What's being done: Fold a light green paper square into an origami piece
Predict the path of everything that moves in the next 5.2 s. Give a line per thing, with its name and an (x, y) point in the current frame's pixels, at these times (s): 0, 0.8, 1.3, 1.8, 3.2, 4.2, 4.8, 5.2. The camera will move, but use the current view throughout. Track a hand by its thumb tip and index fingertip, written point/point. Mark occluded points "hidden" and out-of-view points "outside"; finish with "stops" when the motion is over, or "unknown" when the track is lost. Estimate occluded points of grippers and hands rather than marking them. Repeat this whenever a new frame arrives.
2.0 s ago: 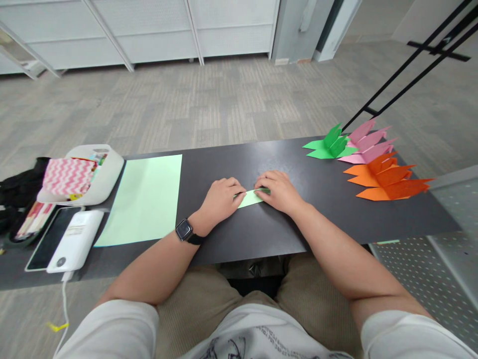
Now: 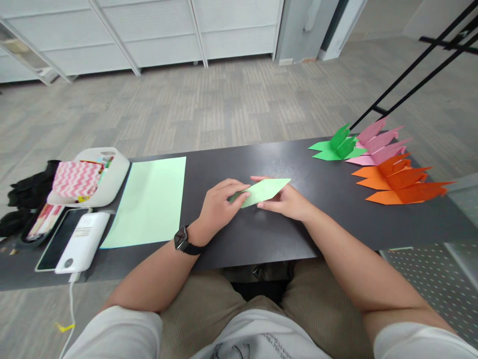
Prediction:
light green folded origami piece: (263, 191) (260, 185) (257, 182) (250, 200) (248, 193) (255, 201) stops
left hand: (247, 192)/(250, 189) (244, 190)/(245, 188) (248, 194)/(245, 195) (252, 200)/(250, 198) (256, 203)/(253, 199) (255, 195)/(249, 199) (248, 195)/(245, 180) (250, 196)/(250, 189)
right hand: (258, 208)/(251, 180) (255, 201)/(253, 186) (256, 197)/(258, 196) (260, 201)/(259, 197) (259, 201)/(261, 200) (253, 195)/(259, 197) (257, 193)/(258, 184) (256, 197)/(255, 195)

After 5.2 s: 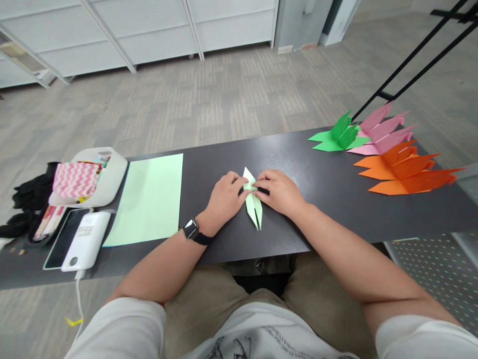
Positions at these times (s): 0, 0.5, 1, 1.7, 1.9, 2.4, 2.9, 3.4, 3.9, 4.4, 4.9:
light green folded origami piece: (252, 198) (253, 199) (253, 199) (254, 199) (250, 183) (256, 180) (250, 185) stops
left hand: (248, 191)/(248, 184) (251, 202)/(250, 189) (256, 204)/(252, 182) (255, 204)/(250, 175) (246, 192)/(243, 176) (248, 196)/(245, 201) (242, 193)/(251, 188) (246, 202)/(249, 194) (247, 201)/(250, 194) (249, 196)/(252, 192) (249, 195)/(250, 185)
right hand: (254, 192)/(253, 190) (256, 196)/(250, 190) (259, 201)/(251, 190) (260, 198)/(250, 187) (260, 194)/(254, 194) (261, 190)/(256, 185) (263, 192)/(251, 187) (263, 195)/(251, 188) (263, 197)/(253, 189) (263, 198)/(251, 188) (262, 187)/(255, 189)

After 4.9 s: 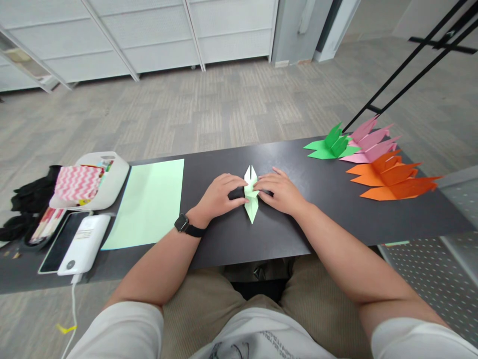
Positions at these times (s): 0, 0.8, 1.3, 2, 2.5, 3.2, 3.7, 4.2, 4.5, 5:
light green folded origami piece: (251, 192) (251, 197) (251, 196) (251, 198) stops
left hand: (248, 199)/(249, 190) (247, 195)/(247, 196) (244, 192)/(246, 177) (246, 193)/(253, 188) (246, 191)/(253, 185) stops
right hand: (260, 192)/(253, 193) (255, 195)/(254, 196) (256, 192)/(252, 171) (255, 193)/(250, 188) (255, 192)/(250, 187) (256, 195)/(251, 192) stops

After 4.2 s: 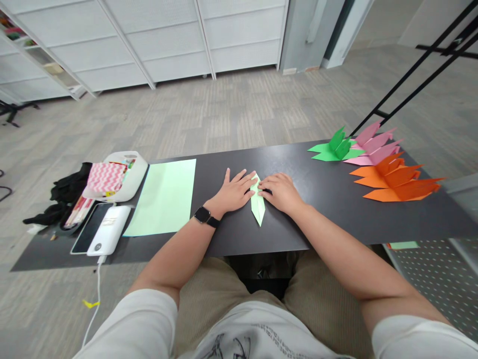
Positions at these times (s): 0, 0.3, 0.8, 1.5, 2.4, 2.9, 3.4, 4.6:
light green folded origami piece: (258, 198) (257, 198) (257, 198) (257, 196) (258, 180) (274, 191) (260, 199) (255, 192)
left hand: (254, 191)/(260, 181) (254, 192)/(260, 180) (257, 192)/(260, 181) (257, 192)/(253, 167) (252, 186)/(244, 165) (250, 186)/(252, 188) (248, 185)/(250, 187) (249, 198)/(254, 199)
right hand: (259, 193)/(258, 192) (258, 192)/(259, 191) (259, 193)/(258, 191) (262, 187)/(260, 181) (261, 182)/(265, 183) (275, 173)/(269, 176) (263, 187)/(260, 188) (262, 197)/(259, 198)

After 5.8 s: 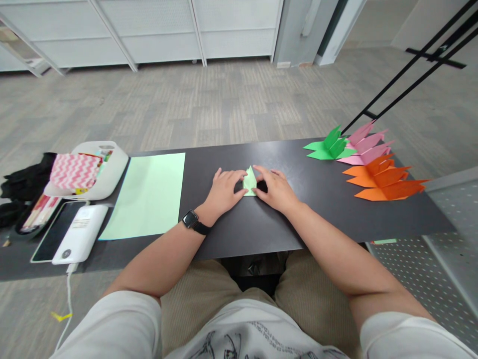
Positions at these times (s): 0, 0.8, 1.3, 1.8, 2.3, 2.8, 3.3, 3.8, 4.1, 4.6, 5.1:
left hand: (245, 190)/(247, 178) (245, 191)/(248, 187) (245, 190)/(248, 187) (245, 194)/(250, 195) (244, 204)/(251, 198) (243, 204)/(251, 198) (247, 190)/(247, 188) (246, 193)/(247, 189) (246, 193)/(247, 189) (246, 193)/(247, 188) (243, 187)/(247, 187)
right hand: (256, 190)/(251, 170) (253, 188)/(246, 183) (253, 189)/(247, 184) (254, 188)/(248, 184) (254, 190)/(246, 181) (254, 193)/(249, 181) (254, 191)/(253, 182) (253, 193)/(256, 181) (255, 190)/(255, 184) stops

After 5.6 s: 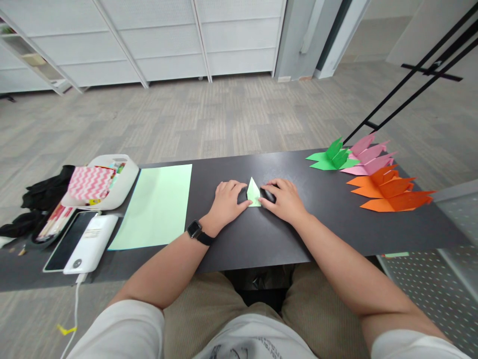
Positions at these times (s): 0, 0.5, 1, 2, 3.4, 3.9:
light green folded origami piece: (253, 193) (253, 189) (254, 191) (261, 192) (260, 195) (261, 203)
left hand: (249, 201)/(247, 188) (252, 199)/(249, 189) (251, 196)/(247, 194) (249, 192)/(250, 187) (256, 199)/(253, 189) (249, 204)/(257, 197)
right hand: (260, 199)/(260, 190) (262, 198)/(260, 191) (260, 198)/(263, 179) (265, 194)/(265, 193) (265, 193)/(265, 193) (269, 190)/(269, 190)

